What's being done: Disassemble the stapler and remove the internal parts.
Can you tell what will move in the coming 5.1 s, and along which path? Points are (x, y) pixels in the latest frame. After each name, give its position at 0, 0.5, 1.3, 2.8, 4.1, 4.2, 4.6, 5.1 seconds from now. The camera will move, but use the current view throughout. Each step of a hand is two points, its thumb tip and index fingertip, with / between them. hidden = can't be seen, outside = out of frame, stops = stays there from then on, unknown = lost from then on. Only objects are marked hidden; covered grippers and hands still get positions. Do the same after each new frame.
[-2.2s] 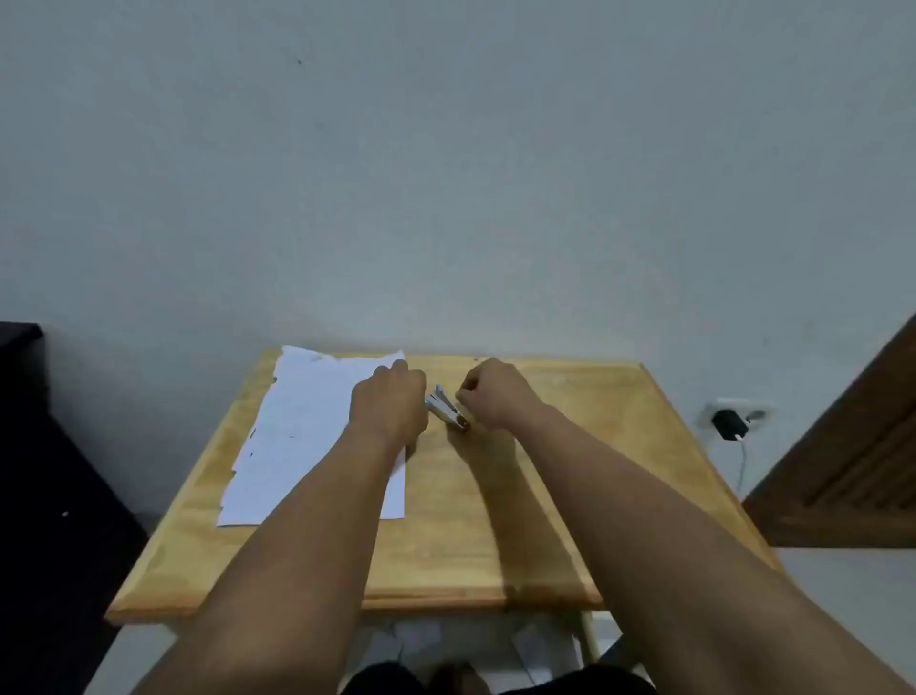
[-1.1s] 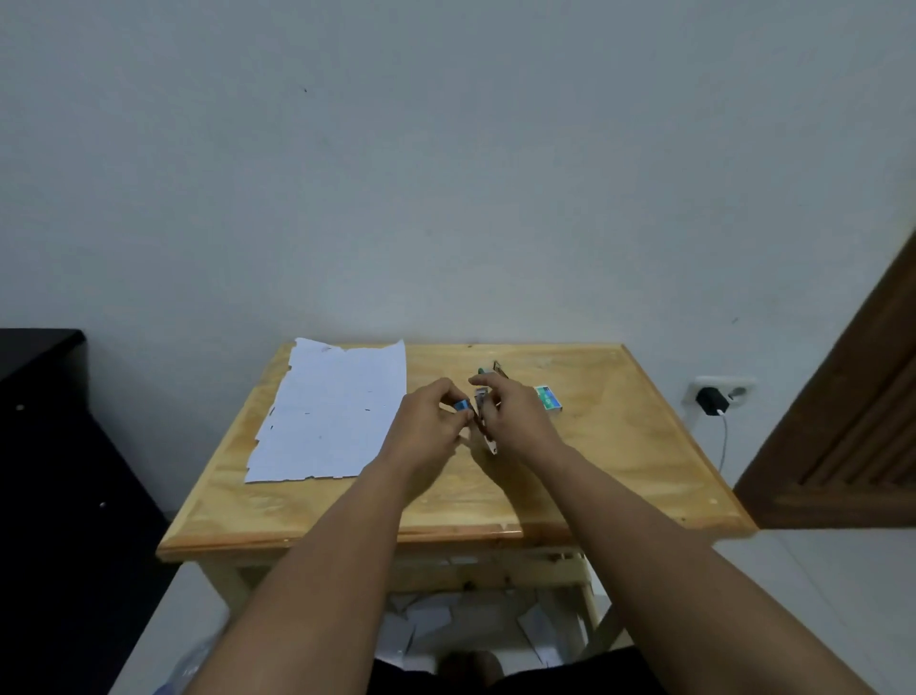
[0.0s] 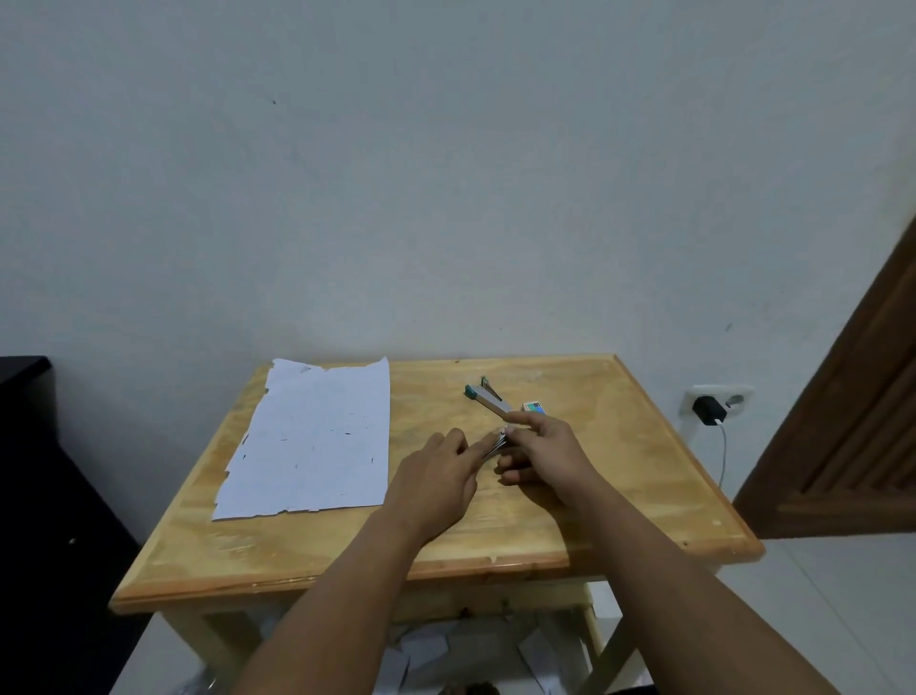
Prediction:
left hand: (480, 463)/(496, 419) (482, 464)/(493, 427) (470, 457)/(472, 451) (478, 461)/(480, 448) stops
right hand: (510, 429)/(504, 418) (515, 436)/(499, 425) (485, 426)/(476, 410) (522, 432)/(517, 389) (513, 437)/(522, 380) (510, 439)/(512, 390) (513, 433)/(506, 389) (509, 437)/(509, 434)

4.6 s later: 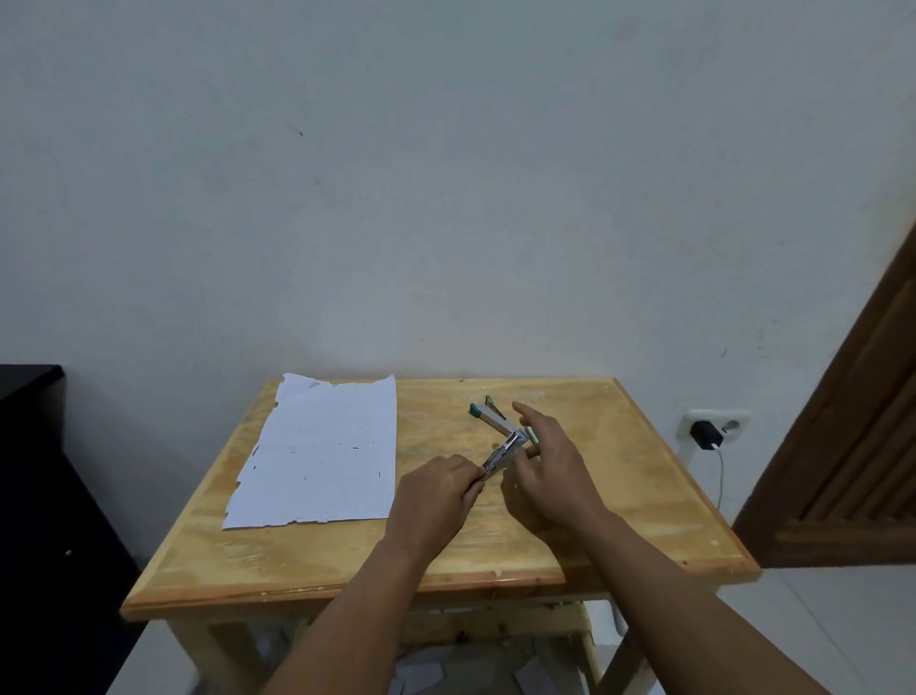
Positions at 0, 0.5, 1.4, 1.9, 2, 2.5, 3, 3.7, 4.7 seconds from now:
silver stapler with blue tips: (502, 453) (495, 465) (518, 444) (511, 458) (508, 442) (515, 463) (515, 445) (530, 439) (461, 437)
left hand: (483, 476)/(485, 465) (481, 477)/(485, 464) (501, 460)/(508, 452) (516, 461)/(520, 463) (502, 449)/(513, 447) (509, 462)/(513, 471) (504, 462)/(509, 445) (516, 465)/(529, 450) (462, 462)/(464, 447)
right hand: (517, 450)/(511, 408) (513, 455)/(513, 451) (554, 420)/(521, 428) (534, 431)/(495, 430) (544, 432)/(510, 445) (531, 415)/(496, 416) (547, 416)/(505, 421) (568, 411)/(506, 407) (513, 436)/(513, 468)

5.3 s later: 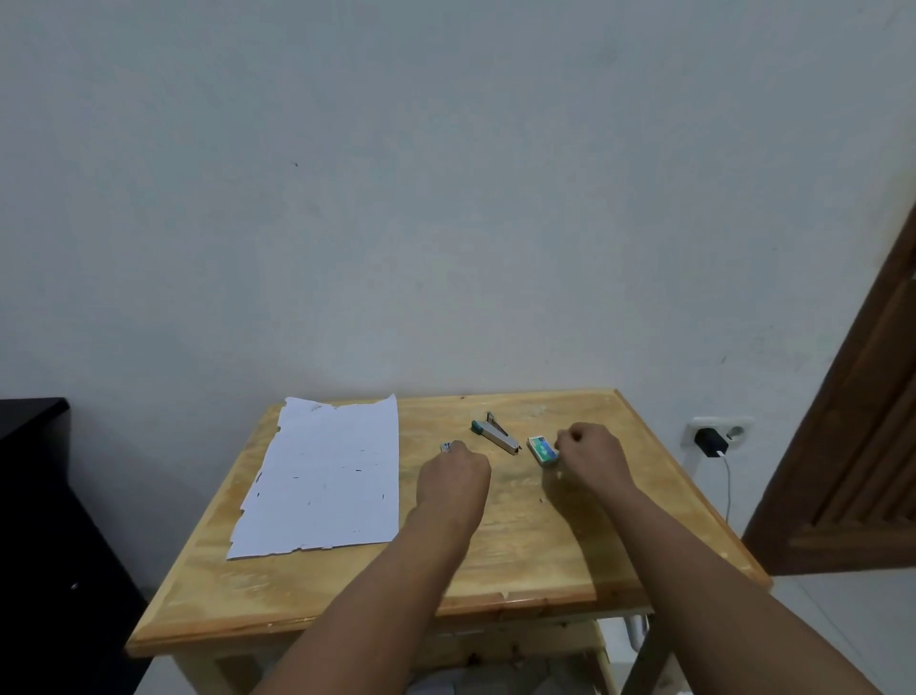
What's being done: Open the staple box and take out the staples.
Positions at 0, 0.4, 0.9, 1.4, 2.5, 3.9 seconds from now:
silver stapler with blue tips: (447, 449) (464, 450) (476, 487) stops
left hand: (447, 485)/(461, 469) (485, 497)/(476, 479) (529, 465)/(523, 443) (536, 461)/(520, 435) (525, 460)/(529, 444) (514, 458)/(522, 441)
right hand: (566, 434)/(561, 452) (541, 457)/(559, 454) (545, 471)/(552, 459) (555, 474)/(549, 460) (569, 461)/(569, 452) (552, 478)/(549, 465)

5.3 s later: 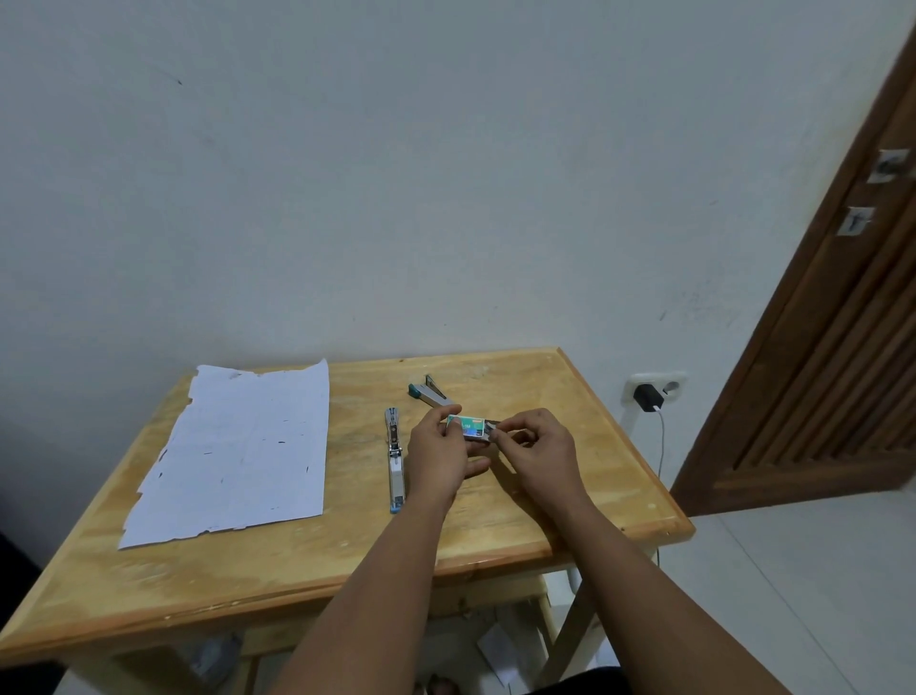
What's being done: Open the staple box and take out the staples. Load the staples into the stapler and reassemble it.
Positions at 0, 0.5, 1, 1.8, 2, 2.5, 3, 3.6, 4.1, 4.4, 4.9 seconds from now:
silver stapler with blue tips: (395, 459) (395, 459) (395, 459) (395, 459) (395, 459) (395, 459) (395, 459) (395, 459) (378, 435) (362, 448) (329, 456)
small green and blue staple box: (469, 428) (474, 430) (472, 429) (474, 426) (477, 425) (478, 423) (487, 409) (517, 406) stops
left hand: (451, 423)/(456, 404) (454, 422)/(460, 405) (454, 423)/(459, 405) (454, 419)/(457, 403) (457, 417)/(457, 402) (459, 415)/(458, 401) (469, 396)/(464, 388) (425, 428)/(384, 393) (384, 442)/(386, 433) (381, 445)/(383, 424) (377, 450)/(377, 417)
right hand: (497, 434)/(499, 429) (507, 431)/(500, 425) (496, 432)/(500, 423) (532, 408)/(532, 409) (528, 427)/(529, 423) (505, 427)/(501, 420) (493, 404)/(501, 406) (523, 435)/(534, 434) (525, 431)/(523, 430) (487, 435)/(483, 432) (440, 443)/(435, 441)

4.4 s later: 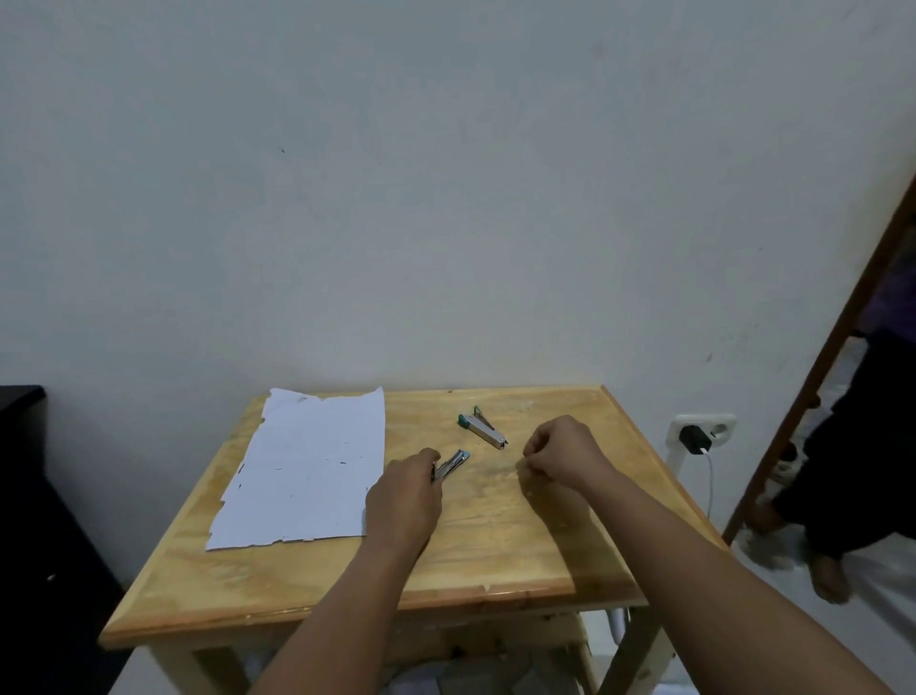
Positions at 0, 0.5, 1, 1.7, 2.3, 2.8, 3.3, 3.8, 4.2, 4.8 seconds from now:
silver stapler with blue tips: (449, 466) (426, 470) (417, 474) (389, 472) (389, 471) (413, 473) (422, 475) (435, 474) stops
right hand: (534, 467)/(530, 464) (489, 472)/(483, 470) (484, 470)/(484, 465) (435, 474)/(432, 470) (436, 474)/(433, 473) (460, 474)/(453, 456) (463, 480)/(450, 470) (465, 478)/(458, 462) (469, 477)/(461, 446) (460, 476)/(448, 460)

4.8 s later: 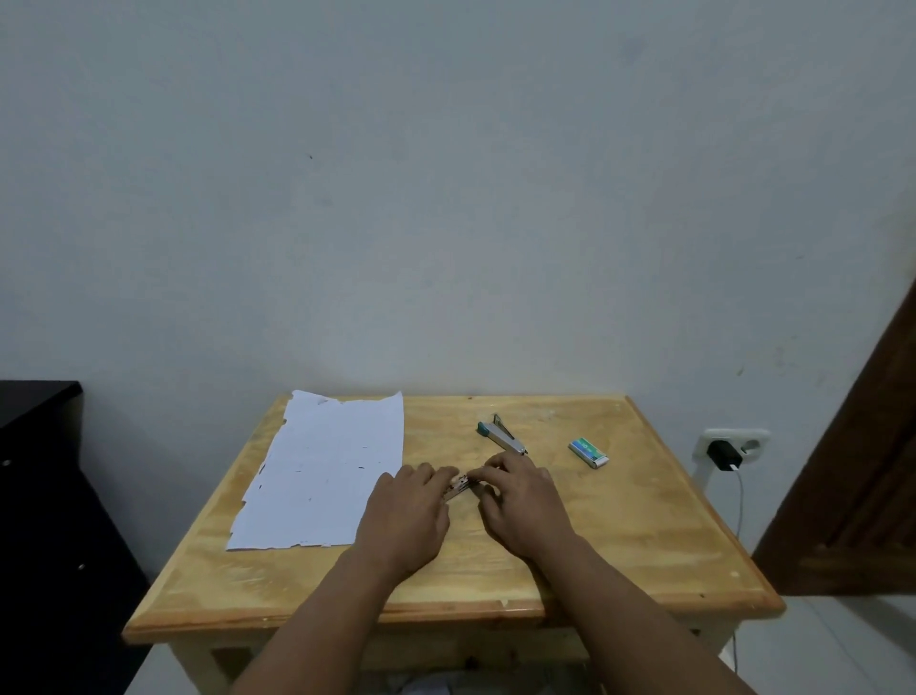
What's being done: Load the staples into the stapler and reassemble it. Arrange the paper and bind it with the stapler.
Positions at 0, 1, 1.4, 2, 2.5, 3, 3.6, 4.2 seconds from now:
silver stapler with blue tips: (458, 486) (479, 467) (464, 444) (461, 471) (426, 425) (397, 419) (383, 428) (410, 412)
left hand: (450, 494)/(457, 457) (464, 476)/(472, 441) (457, 451)/(463, 441) (371, 463)/(379, 481) (299, 467)/(283, 449) (302, 471)/(293, 451) (288, 469)/(268, 447) (286, 468)/(262, 435)
right hand: (480, 485)/(468, 468) (499, 483)/(495, 424) (503, 424)/(507, 413) (432, 452)/(459, 464) (407, 441)/(429, 438) (386, 445)/(405, 438) (376, 456)/(385, 452) (391, 444)/(396, 432)

